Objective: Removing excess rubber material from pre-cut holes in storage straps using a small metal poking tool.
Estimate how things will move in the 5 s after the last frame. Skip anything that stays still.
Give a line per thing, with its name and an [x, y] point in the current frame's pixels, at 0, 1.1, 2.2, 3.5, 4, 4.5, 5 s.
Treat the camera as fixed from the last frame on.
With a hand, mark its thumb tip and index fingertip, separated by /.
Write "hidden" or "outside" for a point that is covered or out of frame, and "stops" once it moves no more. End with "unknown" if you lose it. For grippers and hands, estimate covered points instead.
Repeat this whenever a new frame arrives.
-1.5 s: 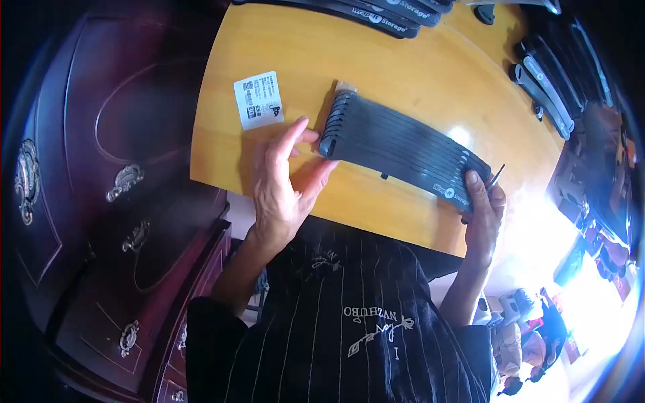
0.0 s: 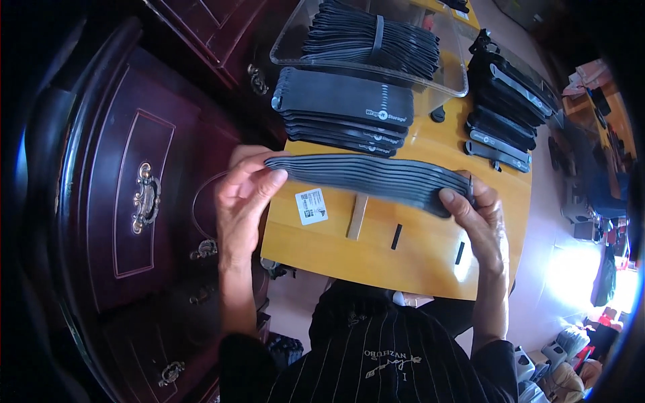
fanned stack of black straps: [368, 179] [344, 97] stops
small metal poking tool: [471, 187] [402, 118] [510, 269] hidden [476, 170] [521, 223] [557, 288]
aligned bundle of black straps: [497, 154] [497, 154] [497, 154] [497, 155] [503, 167] [525, 264] [541, 273]
left hand: [282, 172]/[281, 159] [274, 98]/[275, 86] [413, 181]/[421, 175] [471, 134]/[478, 132] [474, 137]/[478, 135] [476, 138]/[477, 136] [523, 290]/[528, 259]
right hand: [442, 193]/[436, 180] [402, 124]/[388, 98] [502, 257]/[499, 251] [473, 157]/[475, 152] [481, 174]/[485, 169] [526, 266]/[537, 260] [558, 278]/[554, 265]

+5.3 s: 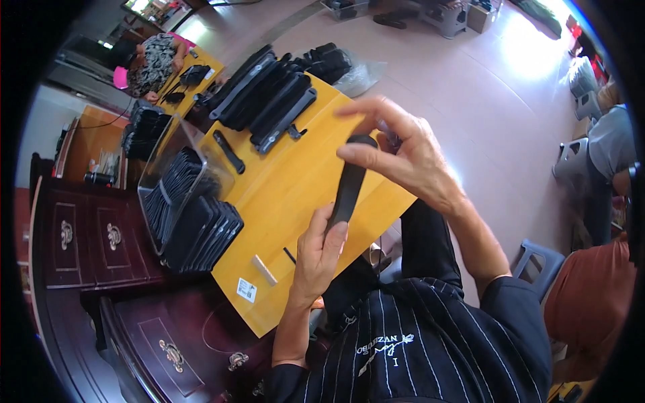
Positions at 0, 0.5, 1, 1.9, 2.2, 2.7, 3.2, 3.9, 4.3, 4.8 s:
small metal poking tool: [389, 137] [372, 207] [357, 259] [374, 253] [417, 202] hidden hidden hidden [334, 257] [361, 231]
aligned bundle of black straps: [349, 186] [306, 301] [345, 281] [305, 241] [366, 186] [380, 206] [343, 253] [307, 253] [289, 258] [302, 267]
left hand: [341, 221]/[345, 211] [310, 302]/[322, 292] [341, 298]/[340, 268] [343, 263]/[343, 239] [384, 224]/[370, 207] [406, 245]/[388, 219] [369, 270]/[354, 251] [318, 271]/[321, 253] [294, 268]/[296, 251] [336, 264]/[312, 254]
right hand: [348, 150]/[354, 121] [331, 286]/[329, 280] [366, 270]/[370, 260] [350, 259]/[351, 236] [388, 212]/[391, 197] [410, 229]/[409, 207] [462, 209]/[463, 186] [402, 175]/[388, 165] [315, 274]/[314, 257] [346, 238]/[332, 240]

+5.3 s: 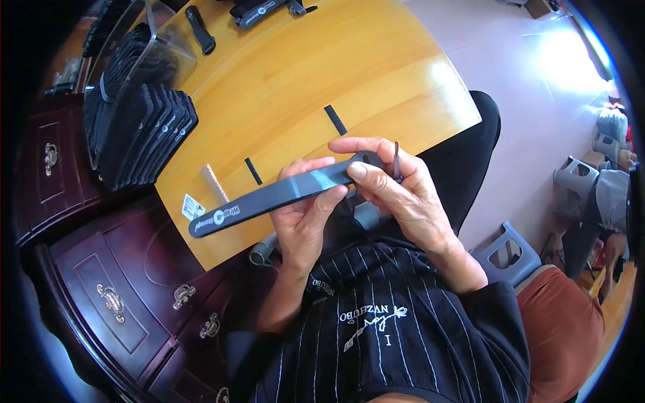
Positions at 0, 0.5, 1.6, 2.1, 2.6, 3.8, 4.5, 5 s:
small metal poking tool: [396, 163] [364, 147] [382, 146] [352, 152] [347, 153] [342, 156] [356, 149] [367, 161]
aligned bundle of black straps: [287, 191] [277, 142] [296, 143] [276, 147] [276, 164] [327, 216] [275, 185] [292, 148]
left hand: [338, 188]/[314, 155] [315, 141]/[312, 123] [334, 157]/[334, 130] [329, 147]/[316, 127] [332, 153]/[313, 131] [337, 159]/[321, 150] [338, 170]/[320, 148] [367, 177]/[360, 155]
right hand: [359, 165]/[340, 151] [374, 162]/[371, 146] [359, 158]/[368, 144] [362, 162]/[363, 152] [359, 164]/[356, 161] [354, 164]/[343, 167] [368, 158]/[361, 142] [387, 174]/[380, 154]

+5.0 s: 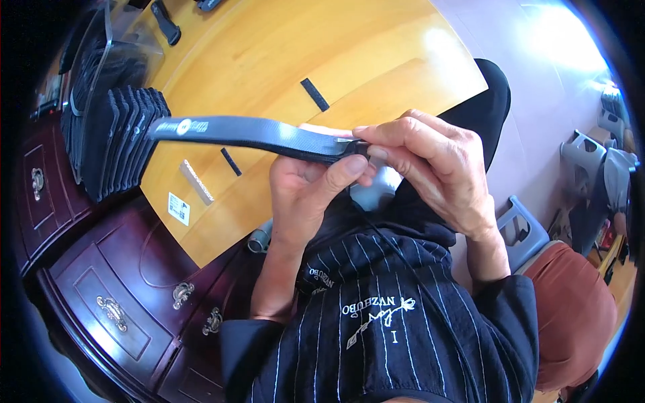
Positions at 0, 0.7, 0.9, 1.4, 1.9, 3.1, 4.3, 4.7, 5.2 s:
small metal poking tool: [353, 141] [334, 109] [387, 89] [309, 17] outside [321, 104] [321, 132] [320, 126] [315, 115]
aligned bundle of black straps: [262, 134] [274, 96] [273, 91] [275, 98] [258, 130] [224, 150] [239, 153] [268, 199] [306, 203]
single black strap: hidden [291, 109] [285, 106] [280, 90] hidden outside stops
left hand: [355, 160]/[346, 134] [316, 140]/[335, 130] [298, 131]/[332, 136] [269, 148]/[318, 180] [254, 180]/[306, 195] [282, 130]/[273, 102] [289, 132]/[277, 110] [307, 136]/[269, 121] [308, 126]/[279, 115]
right hand: [379, 155]/[369, 131] [362, 121]/[347, 97] [364, 149]/[353, 82] [287, 48]/[286, 42] outside [343, 117]/[349, 111] [341, 146]/[338, 133] [338, 143]/[333, 123] [332, 127]/[328, 118]

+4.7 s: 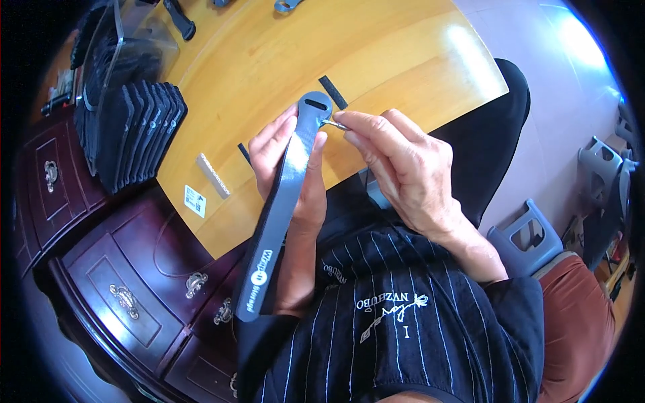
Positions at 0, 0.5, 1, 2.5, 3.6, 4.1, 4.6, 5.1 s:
small metal poking tool: [338, 125] [332, 114] [352, 119] [366, 162] [399, 111] [365, 51] outside outside
aligned bundle of black straps: [284, 196] [322, 202] [303, 214] [258, 164] [291, 121] [302, 119] [253, 137] [251, 129]
single black strap: hidden hidden hidden hidden [315, 144] [320, 131] outside outside
left hand: [325, 134]/[286, 119] [326, 125]/[296, 114] [341, 139]/[306, 121] [335, 159]/[327, 136] [317, 167]/[348, 172] [317, 175]/[349, 201] [257, 187]/[313, 177] [265, 175]/[308, 159]
right hand: [355, 143]/[351, 122] [350, 126]/[346, 117] [364, 130]/[358, 103] [384, 179]/[386, 165] [416, 123]/[401, 105] [338, 81]/[330, 70] outside [342, 12]/[357, 6]

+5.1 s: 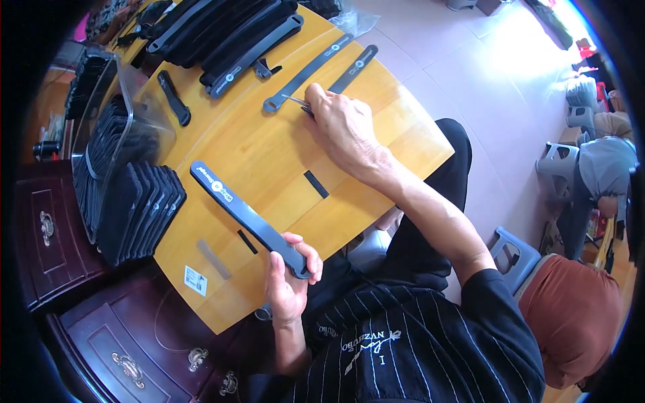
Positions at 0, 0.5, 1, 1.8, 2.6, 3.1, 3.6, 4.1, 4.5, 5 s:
small metal poking tool: [300, 103] [288, 112] [300, 78] [329, 211] [341, 248] [328, 239] [335, 219] [348, 206] [367, 212] [363, 210]
aligned bundle of black straps: [249, 219] [246, 238] [259, 227] [248, 248] [272, 266] [310, 300] [323, 292] [338, 279] [333, 286] [285, 270]
single black strap: [344, 81] [321, 89] [307, 100] [305, 94] stops
left hand: [265, 255]/[296, 240] [277, 266]/[295, 243] [294, 260]/[309, 241] [284, 245]/[274, 214] [325, 245]/[297, 227] [321, 237]/[303, 246] [336, 230]/[309, 234] [346, 221]/[332, 224] [352, 229]/[333, 225] [357, 240]/[337, 219]
right hand: [309, 114]/[320, 107] [281, 136]/[297, 106] [307, 87]/[306, 78] [348, 217]/[345, 208] [358, 257]/[350, 243] [341, 250]/[333, 239] [347, 229]/[337, 214] [355, 219]/[352, 201] [366, 215]/[365, 189] [391, 219]/[367, 200]

